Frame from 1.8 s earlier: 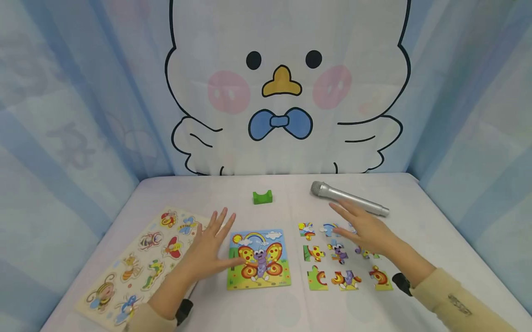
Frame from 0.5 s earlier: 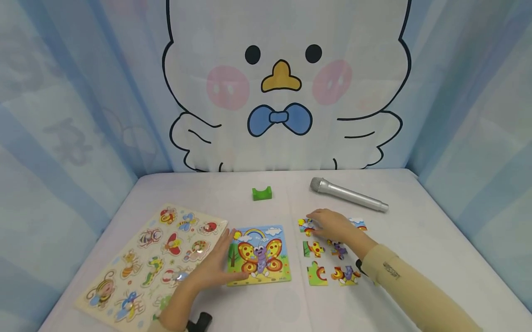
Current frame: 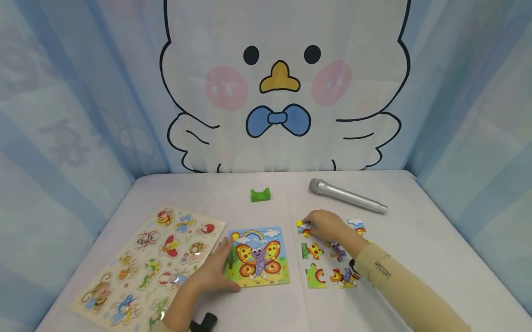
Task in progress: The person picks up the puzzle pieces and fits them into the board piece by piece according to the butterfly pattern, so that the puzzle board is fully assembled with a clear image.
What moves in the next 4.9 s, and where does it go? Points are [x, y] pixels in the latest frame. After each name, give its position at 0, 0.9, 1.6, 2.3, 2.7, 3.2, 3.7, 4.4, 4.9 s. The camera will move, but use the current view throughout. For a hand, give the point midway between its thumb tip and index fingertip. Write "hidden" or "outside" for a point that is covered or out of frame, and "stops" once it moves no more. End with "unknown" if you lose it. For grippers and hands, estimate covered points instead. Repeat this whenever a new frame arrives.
sun corner puzzle piece: [304, 228] [293, 228] [264, 239] [244, 239] stops
right hand: [307, 226] [295, 228] [265, 239] [248, 241] [245, 239] [248, 234] [268, 229] [302, 224] [328, 223]

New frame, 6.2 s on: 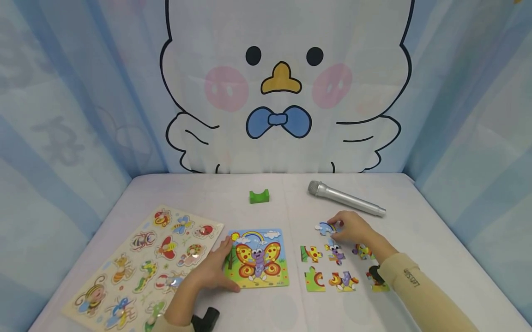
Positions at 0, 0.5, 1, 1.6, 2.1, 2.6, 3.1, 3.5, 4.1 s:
rainbow puzzle piece: [327, 229] [311, 227] [294, 227] [272, 233] [257, 238] stops
right hand: [330, 229] [315, 227] [298, 227] [275, 232] [261, 238] [258, 240] [258, 240] [258, 240] [264, 234]

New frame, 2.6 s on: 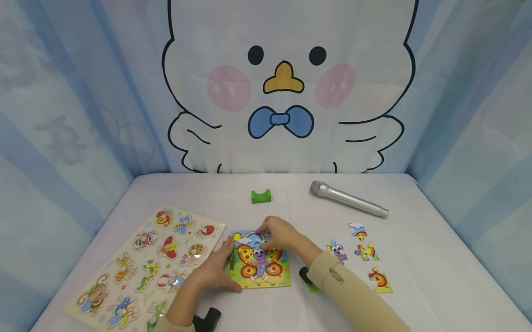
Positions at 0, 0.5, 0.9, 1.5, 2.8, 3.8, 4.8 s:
right hand: [259, 240] [260, 240] [260, 240] [266, 234] [333, 217] [360, 226] [357, 227]

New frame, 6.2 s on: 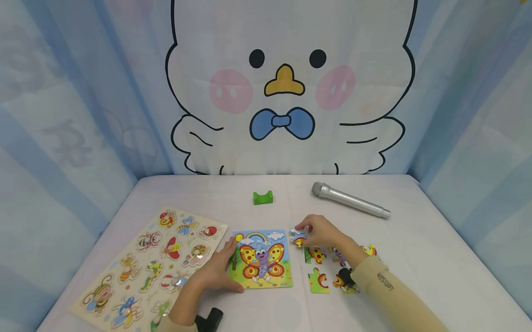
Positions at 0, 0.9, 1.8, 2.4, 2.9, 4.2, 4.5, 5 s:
cloud corner puzzle piece: [298, 237] [278, 240] stops
right hand: [300, 236] [276, 240] [275, 240] [275, 241] [277, 241] [302, 244] [312, 251] [315, 255]

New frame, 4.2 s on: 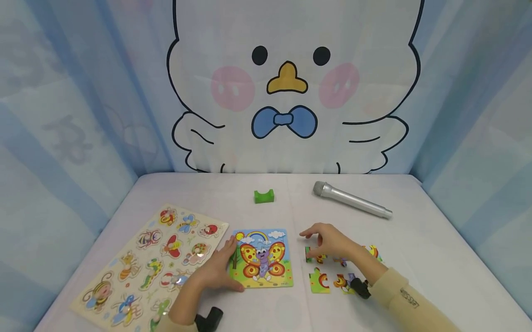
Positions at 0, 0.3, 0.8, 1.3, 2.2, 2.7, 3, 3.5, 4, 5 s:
tree and wing puzzle piece: [315, 255] [315, 255] [316, 254] [316, 253] [287, 250] [265, 254] [251, 255] [245, 254] stops
right hand: [304, 244] [313, 250] [316, 254] [317, 255] [289, 251] [268, 255] [255, 256] [246, 256] [247, 257] [250, 259]

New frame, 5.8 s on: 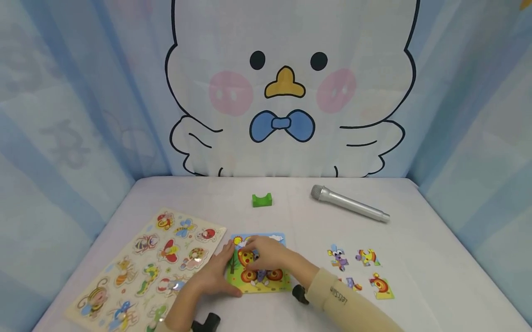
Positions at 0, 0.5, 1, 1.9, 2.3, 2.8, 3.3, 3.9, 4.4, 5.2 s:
butterfly face puzzle piece: [338, 256] [338, 256] [338, 256] [338, 256] [339, 258] [338, 258] [330, 254] [299, 255] [276, 257] [261, 259]
right hand: [246, 259] [259, 255] [287, 254] [334, 248] [340, 254] [339, 254] [332, 251] [302, 252] [278, 255] [261, 260]

